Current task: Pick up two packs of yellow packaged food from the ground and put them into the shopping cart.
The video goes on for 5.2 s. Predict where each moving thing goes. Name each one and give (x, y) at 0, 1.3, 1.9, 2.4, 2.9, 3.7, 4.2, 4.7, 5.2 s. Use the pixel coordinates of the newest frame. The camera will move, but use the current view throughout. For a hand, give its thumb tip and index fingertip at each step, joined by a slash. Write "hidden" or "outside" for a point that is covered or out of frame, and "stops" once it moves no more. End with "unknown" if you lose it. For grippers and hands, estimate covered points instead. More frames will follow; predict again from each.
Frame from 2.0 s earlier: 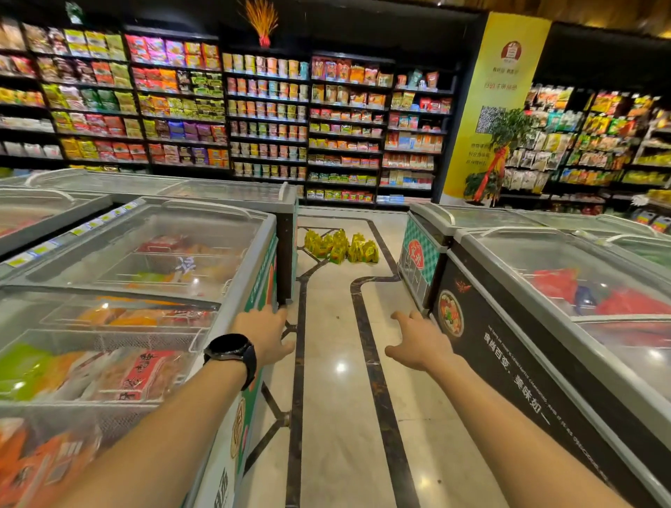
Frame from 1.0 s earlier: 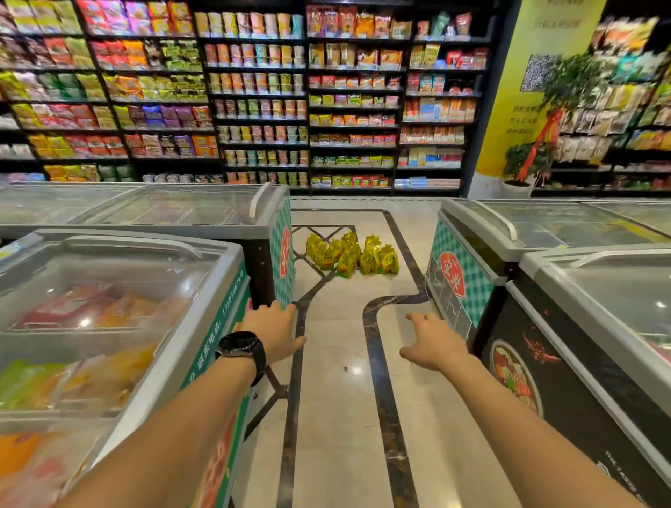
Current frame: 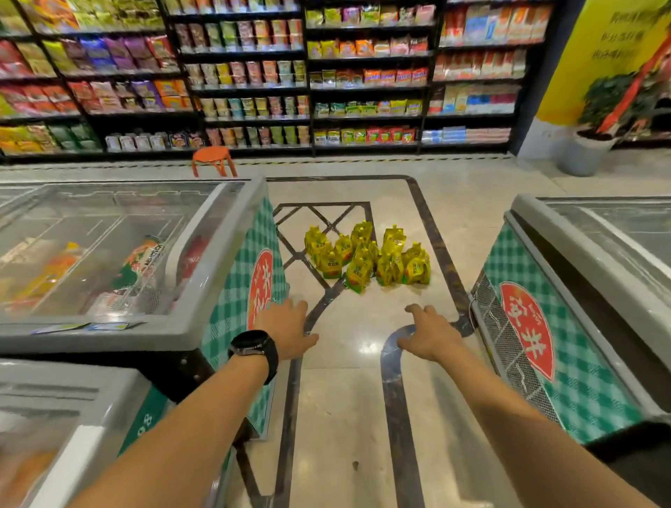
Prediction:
yellow soybean paste pouch: (329, 264) (329, 264) (331, 266) (337, 255) (353, 187) (424, 190) (525, 289) outside outside
yellow soybean paste pouch: (359, 274) (359, 274) (357, 274) (364, 257) (380, 190) (443, 218) (509, 328) outside hidden
left hand: (320, 334)/(303, 310) (333, 251)/(323, 247) (333, 268)/(326, 263) (339, 252)/(337, 255) (355, 178)/(357, 189) (416, 180)/(432, 199) (526, 274)/(543, 303) outside outside
right hand: (397, 341)/(408, 309) (360, 263)/(370, 259) (354, 278)/(360, 273) (364, 259)/(365, 260) (376, 187)/(379, 197) (430, 211)/(449, 229) (497, 314)/(520, 342) outside unknown

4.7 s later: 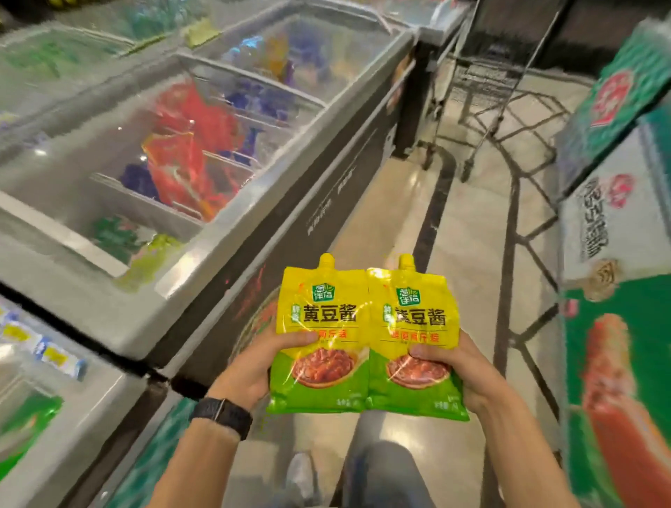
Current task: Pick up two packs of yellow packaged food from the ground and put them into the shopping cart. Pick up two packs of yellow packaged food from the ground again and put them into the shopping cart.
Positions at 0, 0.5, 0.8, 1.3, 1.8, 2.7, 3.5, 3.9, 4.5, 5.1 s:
yellow soybean paste pouch: (322, 337) (434, 198) (471, 131) (518, 63) (564, 30) (521, 1) (462, 52) (462, 49) (487, 29) hidden
yellow soybean paste pouch: (415, 340) (501, 202) (523, 142) (560, 74) (593, 48) (541, 4) (466, 58) (470, 55) (496, 23) hidden
left hand: (325, 346)/(325, 318) (431, 199)/(429, 200) (476, 130)/(462, 146) (521, 60)/(510, 80) (565, 33)/(556, 51) outside/(506, 19) (460, 60)/(456, 61) (458, 49)/(449, 66) (490, 34)/(475, 37) (551, 9)/(552, 7)
right hand: (406, 364)/(404, 331) (499, 209)/(486, 212) (521, 147)/(507, 159) (559, 71)/(550, 88) (593, 46)/(584, 62) (540, 7)/(538, 9) (467, 64)/(466, 62) (472, 58)/(473, 60) (492, 29)/(482, 23) (527, 1)/outside

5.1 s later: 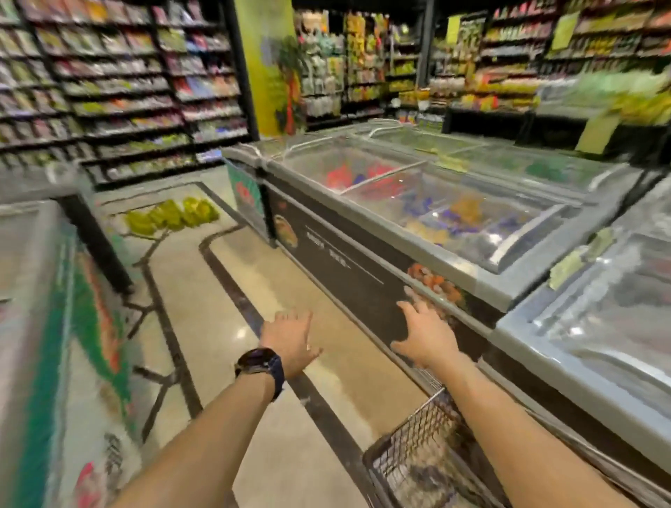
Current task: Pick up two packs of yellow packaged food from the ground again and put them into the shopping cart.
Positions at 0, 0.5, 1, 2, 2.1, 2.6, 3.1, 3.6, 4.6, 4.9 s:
left hand: (324, 342)/(309, 311) (182, 320)/(152, 290) (133, 289)/(111, 265) (157, 201)/(144, 194) (155, 197)/(143, 192) (150, 178)/(141, 175) (153, 167)/(145, 165) (152, 162)/(146, 161) (168, 186)/(164, 187) (179, 210)/(177, 208)
right hand: (390, 342)/(400, 298) (276, 306)/(277, 265) (219, 275)/(222, 242) (200, 199)/(202, 186) (195, 195)/(196, 183) (185, 177)/(188, 168) (181, 169)/(183, 164) (172, 163)/(175, 160) (182, 186)/(190, 187) (192, 209)/(201, 208)

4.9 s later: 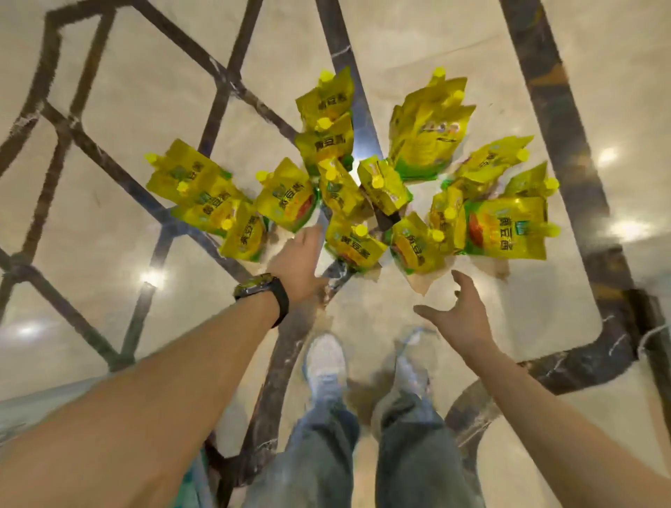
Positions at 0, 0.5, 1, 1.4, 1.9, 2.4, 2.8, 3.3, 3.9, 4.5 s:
yellow soybean paste pouch: (354, 244) (362, 248) (354, 254) (386, 301) hidden hidden hidden hidden hidden hidden
yellow soybean paste pouch: (415, 245) (421, 245) (411, 260) (586, 321) hidden hidden hidden hidden hidden hidden
left hand: (332, 276)/(317, 227) (358, 258)/(348, 234) (355, 273)/(347, 250) (402, 343)/(375, 287) unknown
right hand: (413, 308)/(452, 273) (407, 259)/(426, 246) (406, 276)/(416, 257) (617, 409)/(579, 329) unknown

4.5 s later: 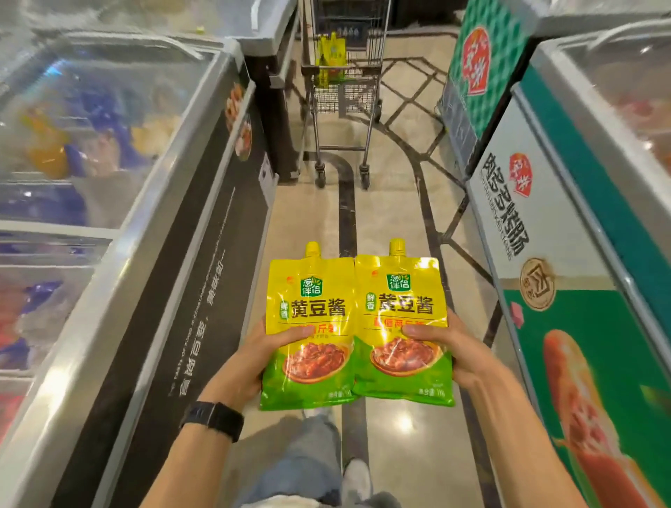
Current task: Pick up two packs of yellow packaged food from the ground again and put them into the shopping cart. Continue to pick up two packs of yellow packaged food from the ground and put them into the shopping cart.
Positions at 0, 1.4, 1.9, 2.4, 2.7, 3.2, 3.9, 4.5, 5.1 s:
yellow soybean paste pouch: (309, 331) (408, 9) outside outside outside (344, 24) (331, 45) (339, 28) hidden
yellow soybean paste pouch: (403, 328) (447, 7) outside outside outside outside (346, 41) (358, 8) (358, 8)
left hand: (319, 341)/(314, 309) (413, 5)/(404, 32) outside outside outside/(340, 12) (345, 34)/(334, 39) (334, 54)/(327, 56) (349, 33)/(339, 42) outside
right hand: (404, 343)/(396, 303) (446, 8)/(445, 24) outside outside outside (348, 9)/(342, 2) (346, 47)/(346, 49) (345, 23)/(333, 22) outside

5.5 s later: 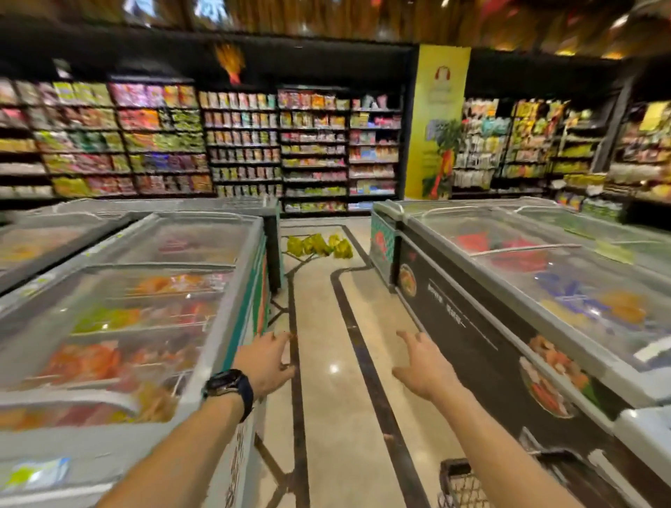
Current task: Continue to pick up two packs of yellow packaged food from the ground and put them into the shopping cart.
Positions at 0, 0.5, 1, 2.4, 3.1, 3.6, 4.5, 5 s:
left hand: (301, 364)/(292, 332) (281, 321)/(274, 296) (307, 263)/(298, 249) (311, 214)/(306, 209) (310, 200)/(308, 197) (312, 197)/(309, 195) (309, 211)/(306, 212) (311, 243)/(307, 243)
right hand: (392, 367)/(398, 328) (353, 332)/(359, 303) (359, 271)/(365, 253) (335, 213)/(339, 206) (330, 202)/(334, 198) (328, 201)/(332, 199) (320, 214)/(323, 215) (318, 244)/(322, 245)

